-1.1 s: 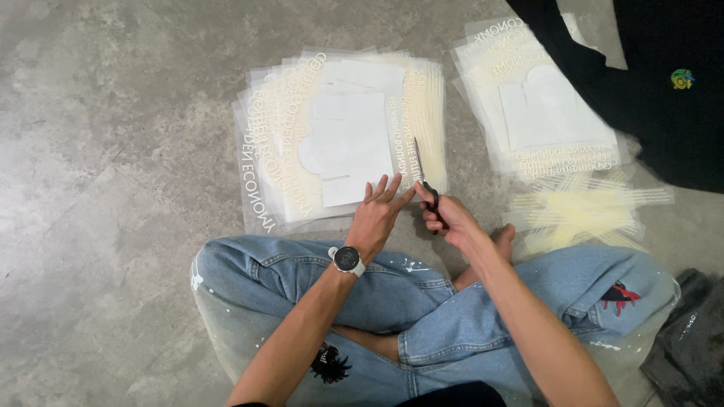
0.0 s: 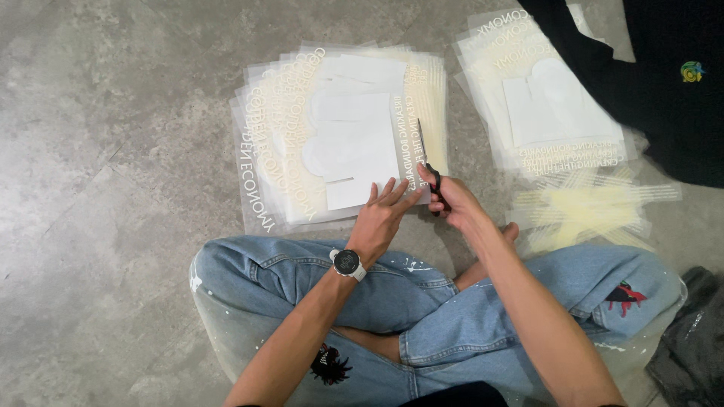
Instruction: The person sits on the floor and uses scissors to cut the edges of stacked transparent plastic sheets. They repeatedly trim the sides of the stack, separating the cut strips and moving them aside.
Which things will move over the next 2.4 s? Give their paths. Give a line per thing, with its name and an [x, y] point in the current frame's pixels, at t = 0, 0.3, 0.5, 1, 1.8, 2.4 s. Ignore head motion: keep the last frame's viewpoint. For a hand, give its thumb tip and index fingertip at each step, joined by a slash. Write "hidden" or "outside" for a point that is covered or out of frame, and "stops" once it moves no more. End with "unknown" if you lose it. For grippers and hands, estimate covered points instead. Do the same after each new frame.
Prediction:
black-handled scissors: [430, 168] [431, 162] [432, 158] [434, 144] [491, 109] [509, 129]
narrow transparent plastic strip: hidden hidden hidden hidden [451, 151] [475, 176]
left hand: [401, 207]/[423, 190] [403, 209]/[427, 191] [404, 211]/[428, 193] [408, 214]/[432, 198] [409, 194]/[411, 177] [400, 182]/[405, 165]
right hand: [413, 164]/[429, 186] [414, 155]/[428, 177] [416, 150]/[430, 174] [418, 138]/[432, 162] [457, 134]/[483, 136] [500, 142]/[510, 144]

